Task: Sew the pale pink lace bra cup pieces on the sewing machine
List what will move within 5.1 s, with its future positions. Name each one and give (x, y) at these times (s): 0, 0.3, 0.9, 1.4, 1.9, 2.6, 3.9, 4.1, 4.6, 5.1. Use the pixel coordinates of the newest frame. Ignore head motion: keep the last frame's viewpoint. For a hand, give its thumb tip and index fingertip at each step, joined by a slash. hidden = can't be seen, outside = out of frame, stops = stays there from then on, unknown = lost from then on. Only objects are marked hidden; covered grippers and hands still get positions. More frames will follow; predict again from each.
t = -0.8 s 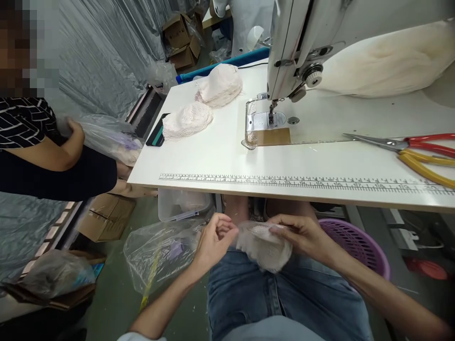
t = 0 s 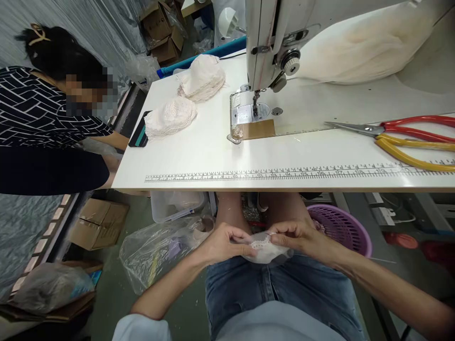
pale pink lace cup with mesh lining: (264, 249) (263, 249) (264, 253) (261, 256) (262, 254) (260, 252) (197, 221) (161, 149) (200, 77) (201, 75)
left hand: (262, 255)/(260, 248) (260, 254)/(258, 252) (264, 251)/(262, 252) (260, 253)/(261, 253) (252, 258)/(255, 255) (258, 264)/(259, 255) (164, 216)/(181, 209) (93, 151)/(145, 143) (180, 68)/(173, 50) (182, 115)/(184, 115)
right hand: (270, 238)/(268, 247) (275, 253)/(270, 249) (275, 246)/(272, 251) (273, 255)/(269, 253) (275, 246)/(274, 249) (265, 255)/(266, 256) (173, 202)/(199, 208) (135, 92)/(158, 105) (201, 48)/(207, 46) (192, 85)/(193, 87)

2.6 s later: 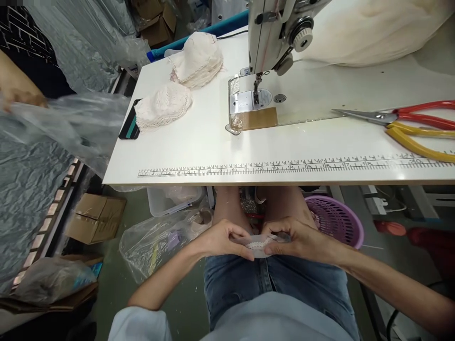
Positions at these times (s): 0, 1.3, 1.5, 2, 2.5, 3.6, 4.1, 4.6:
pale pink lace cup with mesh lining: (259, 246) (193, 220) (151, 141) (194, 60) stops
stack of pale pink lace pieces: (164, 105) (164, 105) (164, 105) (164, 105) (161, 108) (168, 106) (149, 99) (162, 106)
left hand: (257, 260)/(257, 249) (155, 216)/(175, 207) (71, 144)/(133, 135) (171, 48)/(163, 26) (175, 104)/(177, 104) (92, 75)/(95, 70) (46, 56)/(76, 53) (187, 103)/(191, 103)
right hand: (265, 251)/(265, 250) (164, 202)/(194, 207) (114, 71)/(144, 89) (194, 24)/(201, 21) (185, 68)/(186, 71) (180, 89)/(188, 97) unknown

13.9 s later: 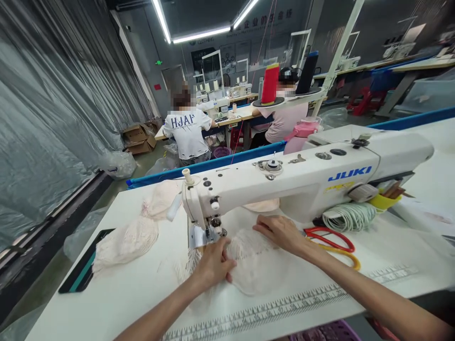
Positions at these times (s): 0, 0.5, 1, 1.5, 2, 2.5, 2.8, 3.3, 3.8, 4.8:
pale pink lace cup piece: (255, 263) (255, 263) (255, 263) (255, 263) (255, 263) (255, 263) (255, 263) (259, 250) (262, 240) (276, 244)
pale pink lace cup piece: (191, 270) (191, 270) (191, 270) (191, 270) (191, 270) (191, 270) (191, 270) (191, 270) (205, 279) (199, 287)
sheer mesh lining piece: (255, 258) (267, 259) (264, 259) (264, 259) hidden hidden hidden hidden hidden hidden
sheer mesh lining piece: hidden hidden (260, 211) (324, 228) (319, 258) (243, 333) outside (167, 272) (200, 288) (194, 291)
left hand: (234, 262)/(233, 245) (247, 259)/(247, 239) (248, 218)/(259, 208) unknown
right hand: (257, 224)/(262, 229) (245, 193)/(244, 185) (260, 203)/(259, 207) (313, 196)/(320, 217) (330, 254)/(328, 258) (247, 294)/(254, 308) (209, 303)/(222, 315) (184, 279)/(184, 282) (244, 270)/(240, 251) (223, 296)/(215, 306)

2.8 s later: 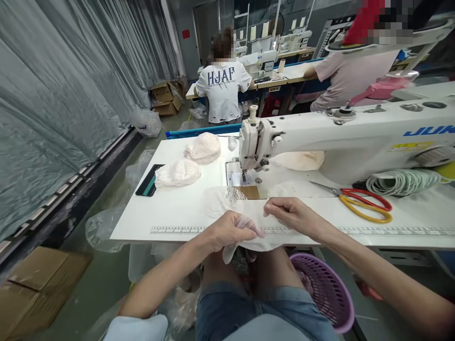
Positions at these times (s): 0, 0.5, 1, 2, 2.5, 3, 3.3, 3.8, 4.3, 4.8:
pale pink lace cup piece: (288, 191) (295, 190) (303, 190) (308, 192) stops
pale pink lace cup piece: (226, 202) (226, 202) (242, 207) (240, 208) (238, 211) (239, 204) (238, 202) (246, 200) (247, 194) (252, 186)
sheer mesh lining piece: (255, 230) (230, 183) (241, 210) (240, 207) (238, 210) (238, 206) (238, 204) (246, 202) (247, 197) hidden
left hand: (259, 235)/(264, 238) (216, 181)/(218, 187) (237, 218)/(236, 207) (238, 183)/(237, 189) (242, 187)/(238, 189) (232, 181)/(234, 181) (230, 181)/(235, 185) (248, 192)/(243, 186) (248, 191)/(244, 181) (252, 198)/(246, 197)
right hand: (264, 206)/(268, 218) (248, 186)/(244, 191) (281, 204)/(277, 192) (267, 211)/(260, 216) (246, 192)/(244, 194) (250, 189)/(244, 188) (251, 189)/(244, 189) (258, 185)/(251, 186) (261, 180)/(248, 178) (252, 204)/(252, 198)

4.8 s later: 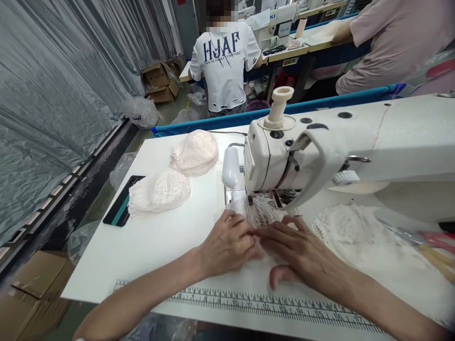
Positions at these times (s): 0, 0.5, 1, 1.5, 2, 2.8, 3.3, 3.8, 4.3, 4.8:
pale pink lace cup piece: (262, 218) (259, 222) (256, 224) (253, 224) (250, 206) (241, 194) (241, 193) (241, 195) (236, 268) (227, 272)
left hand: (263, 247)/(252, 239) (249, 228)/(251, 230) (247, 243)/(250, 249) (249, 248)/(256, 249) (247, 227)/(252, 227) (248, 214)/(255, 209) (248, 215)/(251, 214) (248, 210)/(245, 198) (236, 245)/(237, 233) (228, 249)/(228, 243)
right hand: (264, 268)/(263, 244) (267, 236)/(264, 240) (273, 254)/(262, 257) (268, 258)/(258, 255) (258, 242)/(258, 220) (265, 229)/(259, 209) (266, 228)/(260, 214) (266, 220)/(260, 209) (246, 250)/(252, 233) (238, 249)/(242, 249)

